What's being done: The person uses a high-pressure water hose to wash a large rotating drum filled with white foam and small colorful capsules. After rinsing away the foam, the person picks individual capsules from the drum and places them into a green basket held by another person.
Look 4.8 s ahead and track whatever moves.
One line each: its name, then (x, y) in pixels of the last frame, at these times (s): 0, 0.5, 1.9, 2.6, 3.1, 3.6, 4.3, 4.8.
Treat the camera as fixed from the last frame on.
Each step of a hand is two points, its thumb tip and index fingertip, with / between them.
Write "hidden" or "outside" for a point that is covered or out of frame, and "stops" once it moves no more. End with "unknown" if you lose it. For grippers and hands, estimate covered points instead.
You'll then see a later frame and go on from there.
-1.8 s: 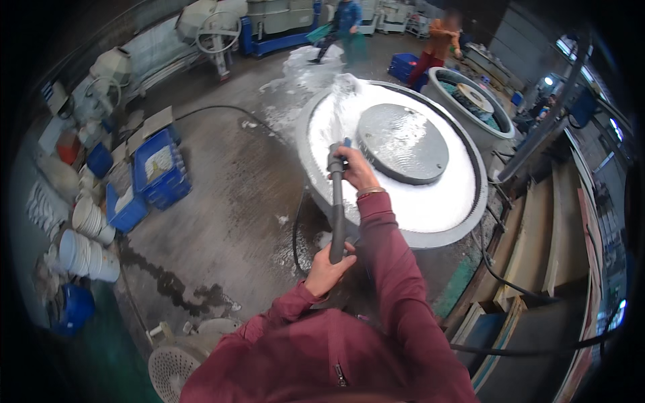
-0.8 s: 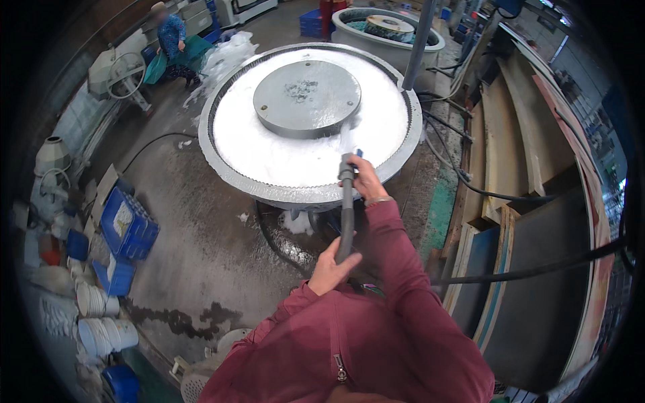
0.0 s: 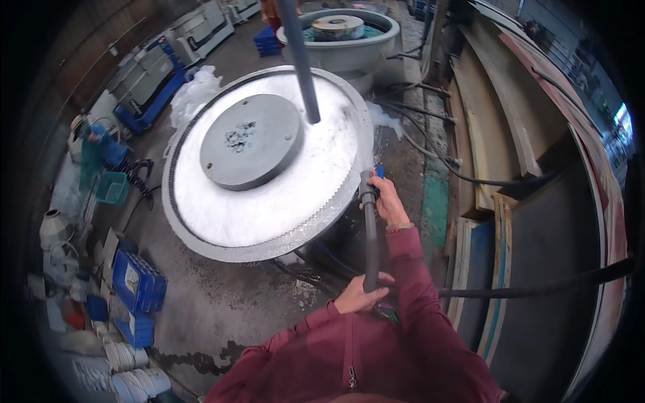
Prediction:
black water hose with grey nozzle and blue valve: (370, 217) (389, 197) (372, 149) (386, 139) (375, 129) (359, 128) hidden hidden
left hand: (388, 291)/(391, 280) (404, 239)/(404, 233) (391, 160)/(389, 165) (400, 152)/(396, 155) (393, 145)/(387, 147) (378, 139)/(375, 143) (388, 184)/(382, 191) (369, 269)/(356, 263)
right hand: (372, 180)/(369, 172) (393, 165)/(386, 174) (448, 214)/(444, 220) (459, 224)/(455, 230) (460, 222)/(457, 229) (456, 224)/(452, 231) (434, 213)/(430, 215) (398, 236)/(395, 229)

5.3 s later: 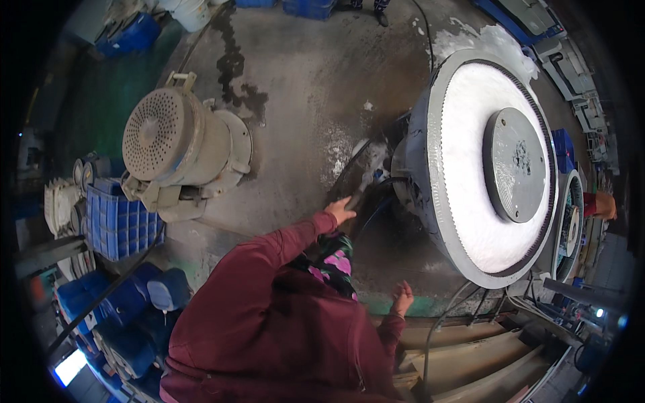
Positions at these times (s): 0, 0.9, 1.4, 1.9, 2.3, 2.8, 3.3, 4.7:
black water hose with grey nozzle and blue valve: (361, 188) (373, 124) (370, 77) (387, 49) (376, 55) (378, 25) (378, 24) (479, 65)
left hand: (355, 215)/(352, 197) (364, 144)/(362, 141) (359, 96)/(355, 97) (373, 64)/(368, 62) (358, 70)/(355, 71) (369, 47)/(363, 48) (361, 43)/(356, 42) (445, 86)/(449, 76)
right hand: (402, 287)/(404, 280) (401, 247)/(399, 247) (360, 247)/(359, 244) (354, 246)/(354, 243) (324, 259)/(324, 258) (355, 238)/(356, 236) (329, 241)/(330, 241) (337, 238)/(336, 237)

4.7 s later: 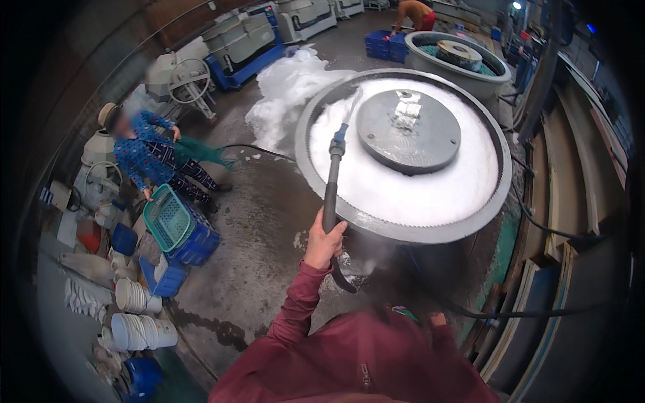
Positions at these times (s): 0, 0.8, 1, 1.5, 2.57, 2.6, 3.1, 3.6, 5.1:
black water hose with grey nozzle and blue valve: (334, 172) (437, 220) (444, 221) (430, 215) (509, 194) (511, 196) (461, 197) (470, 225) (404, 247)
left hand: (349, 223)/(338, 205) (433, 277)/(425, 258) (442, 278)/(437, 260) (440, 272)/(437, 258) (523, 240)/(517, 236) (524, 239)/(518, 235) (497, 233)/(491, 227) (482, 256)/(464, 237) (435, 298)/(425, 287)
right hand: (431, 317)/(430, 317) (452, 180)/(449, 180) (455, 180)/(447, 185) (427, 172)/(425, 176) (508, 161)/(500, 156) (508, 161)/(500, 157) (441, 162)/(436, 166) (464, 187)/(462, 193) (386, 204)/(386, 210)

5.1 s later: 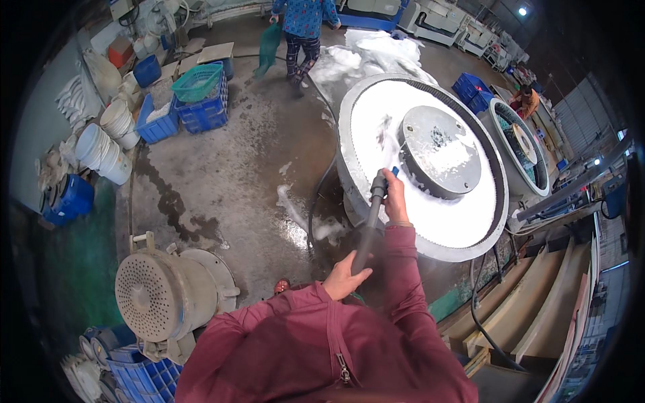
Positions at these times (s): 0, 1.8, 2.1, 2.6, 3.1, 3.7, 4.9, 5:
black water hose with grey nozzle and blue valve: (374, 212) (242, 216) (277, 228) (301, 254) (320, 266) (340, 256) (304, 240) (292, 228)
left hand: (370, 269)/(369, 255) (244, 257)/(242, 250) (269, 273)/(268, 267) (292, 299)/(292, 293) (302, 305)/(300, 303) (317, 288)/(315, 285) (294, 283)/(294, 279) (288, 274)/(287, 270)
right hand: (384, 171)/(379, 178) (342, 311)/(344, 311) (351, 356)/(349, 356) (365, 347)/(361, 347) (354, 344)/(354, 344) (363, 349)/(363, 350) (364, 335)/(363, 335) (362, 336)/(361, 336)

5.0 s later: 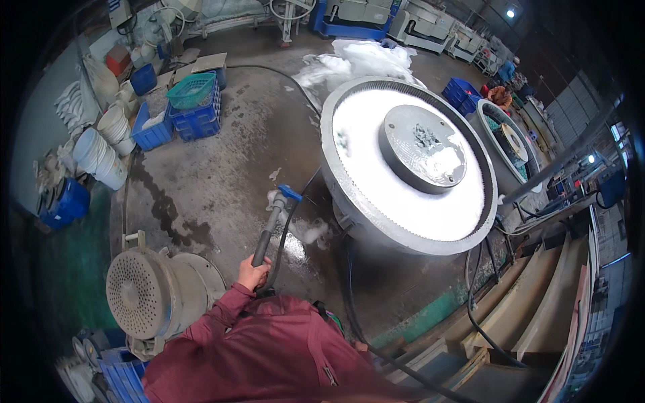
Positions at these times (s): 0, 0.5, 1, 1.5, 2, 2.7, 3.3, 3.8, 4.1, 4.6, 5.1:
black water hose with grey nozzle and blue valve: (272, 221) (253, 191) (241, 174) (246, 179) (258, 195) (282, 203) (291, 208) (287, 210) stops
left hand: (269, 266)/(268, 262) (241, 227)/(241, 226) (221, 195)/(228, 209) (230, 218)/(230, 213) (240, 238)/(240, 234) (262, 247)/(262, 243) (268, 253)/(269, 249) (269, 255)/(269, 252) (266, 255)/(265, 251) (266, 259)/(266, 257) (270, 258)/(269, 256)
right hand: (352, 338)/(351, 338) (325, 305)/(324, 303) (321, 337)/(331, 336) (314, 323)/(318, 320) (324, 320)/(325, 317) (332, 335)/(330, 335) (337, 328)/(337, 326) (342, 321)/(341, 320) (346, 323)/(345, 322) (343, 324)/(341, 321) (349, 318)/(348, 317)

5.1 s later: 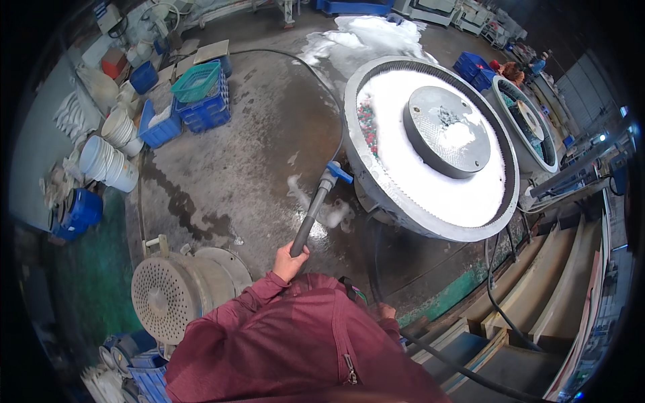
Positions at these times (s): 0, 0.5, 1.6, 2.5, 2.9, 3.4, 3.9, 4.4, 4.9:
black water hose with grey nozzle and blue valve: (315, 206) (316, 206) (311, 201) (316, 230) (313, 241) (311, 251) (327, 249) (335, 263) (343, 246)
left hand: (306, 255)/(305, 253) (308, 257)/(306, 255) (292, 249)/(293, 246) (296, 276)/(297, 273) (293, 284)/(295, 282) (290, 292)/(292, 290) (300, 290)/(302, 288) (305, 299)/(307, 297) (309, 278)/(310, 273)
right hand: (379, 304)/(378, 302) (381, 309)/(379, 307) (365, 313)/(362, 307) (358, 317)/(356, 311) (361, 311)/(358, 306) (358, 307)/(355, 301) (368, 299)/(365, 296) (366, 315)/(364, 312) (362, 318)/(360, 319)

